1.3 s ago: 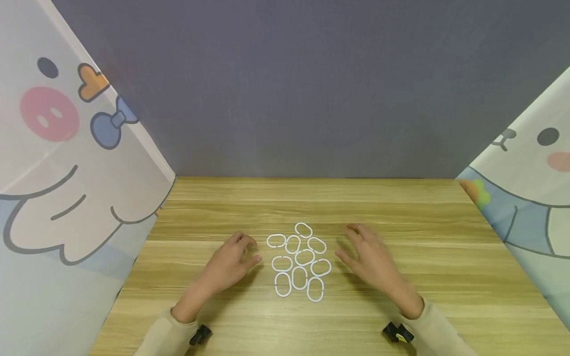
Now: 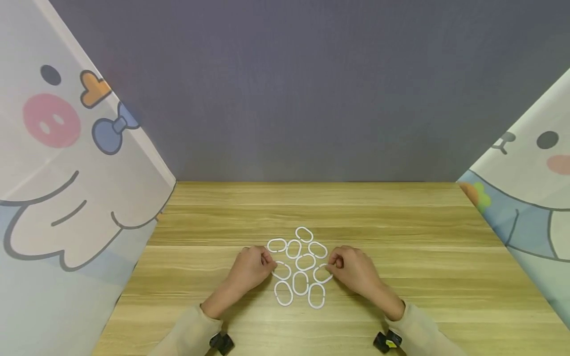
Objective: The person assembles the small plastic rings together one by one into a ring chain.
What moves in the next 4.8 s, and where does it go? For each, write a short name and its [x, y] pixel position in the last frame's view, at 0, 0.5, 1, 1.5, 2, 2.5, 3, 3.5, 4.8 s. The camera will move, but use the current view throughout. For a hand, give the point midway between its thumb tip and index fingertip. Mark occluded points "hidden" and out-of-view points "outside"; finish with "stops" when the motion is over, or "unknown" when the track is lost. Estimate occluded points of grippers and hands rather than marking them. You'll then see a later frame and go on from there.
white plastic C-ring: [281, 270] [280, 270] [282, 266] [284, 257] [287, 257] [292, 259] [295, 258] [296, 255] [298, 248]
white plastic C-ring: [323, 273] [325, 272] [327, 264] [323, 259] [313, 263] [308, 264] [308, 264] [306, 257] [301, 253]
left hand: [271, 271] [270, 270] [275, 265] [279, 253] [283, 254] [287, 256] stops
right hand: [330, 273] [331, 269] [334, 260] [329, 258] [320, 257] [315, 259] [313, 258] [312, 251] [309, 253]

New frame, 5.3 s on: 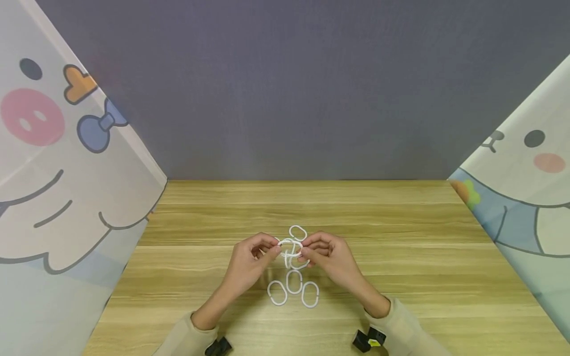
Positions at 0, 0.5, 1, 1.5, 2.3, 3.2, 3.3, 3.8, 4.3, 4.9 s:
white plastic C-ring: [289, 247] [278, 236] [271, 229] [270, 228] [270, 227] [269, 228] [269, 227] [270, 227] [269, 227] [274, 231]
white plastic C-ring: [293, 253] [277, 247] [272, 240] [270, 239] [271, 238] [269, 238] [269, 238] [270, 238] [268, 238] [274, 242]
white plastic C-ring: [277, 293] [277, 293] [277, 293] [277, 293] [277, 293] [277, 292] [277, 292] [276, 282] [280, 265] [289, 243]
left hand: [278, 252] [266, 241] [259, 233] [257, 232] [257, 232] [257, 231] [257, 231] [257, 231] [256, 231] [263, 235]
right hand: [301, 253] [299, 256] [289, 271] [278, 280] [271, 286] [272, 287] [272, 287] [275, 275] [280, 259] [293, 236]

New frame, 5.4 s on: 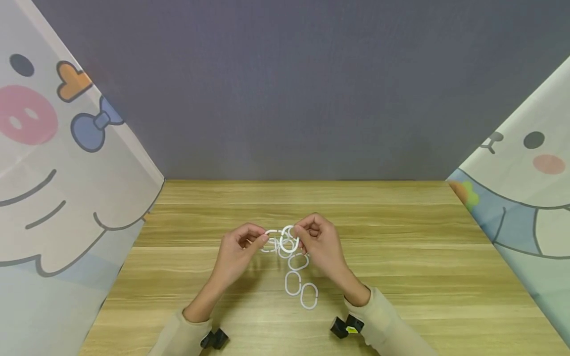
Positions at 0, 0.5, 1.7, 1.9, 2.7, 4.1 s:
white plastic C-ring: [289, 238] [289, 239] [293, 229] [293, 226] [290, 221] [277, 235]

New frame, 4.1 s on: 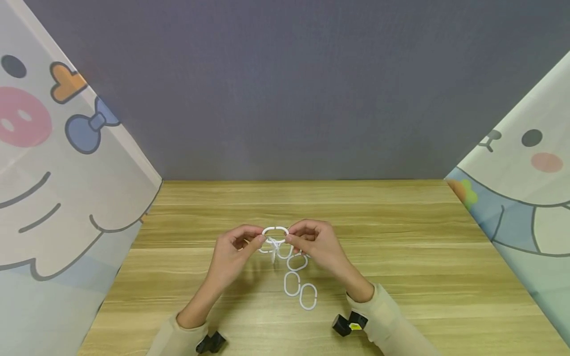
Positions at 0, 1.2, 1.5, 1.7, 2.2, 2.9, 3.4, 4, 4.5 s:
right hand: [286, 241] [301, 259] [307, 268] [311, 272] [312, 284] [308, 295] [305, 304] [307, 307] [305, 301]

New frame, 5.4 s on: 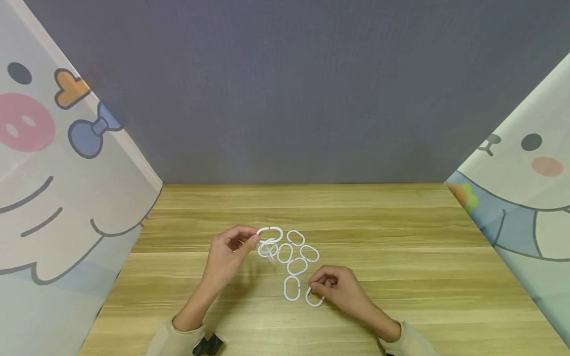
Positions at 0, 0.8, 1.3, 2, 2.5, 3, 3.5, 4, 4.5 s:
white plastic C-ring: [270, 235] [271, 236] [271, 236] [271, 237] [272, 237] [274, 238] [276, 242] stops
white plastic C-ring: [314, 296] [313, 281] [314, 261] [300, 256] [293, 250] [289, 237] stops
left hand: [256, 240] [257, 241] [257, 242] [258, 242] [258, 243] [261, 245] [264, 246] stops
right hand: [310, 293] [314, 279] [313, 257] [302, 254] [298, 251] [296, 245] stops

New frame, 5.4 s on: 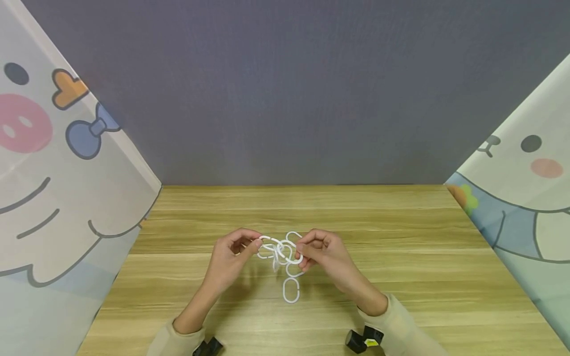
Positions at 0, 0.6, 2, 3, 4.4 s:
white plastic C-ring: [275, 263] hidden hidden [264, 278] [240, 279]
white plastic C-ring: [272, 244] [276, 247] [281, 258] [261, 266] [240, 271]
white plastic C-ring: [289, 252] [289, 255] [285, 262] [259, 256] [240, 263]
left hand: [258, 245] [264, 249] [274, 262] [246, 261] [229, 268]
right hand: [296, 253] [293, 256] [290, 261] [293, 270] [309, 277]

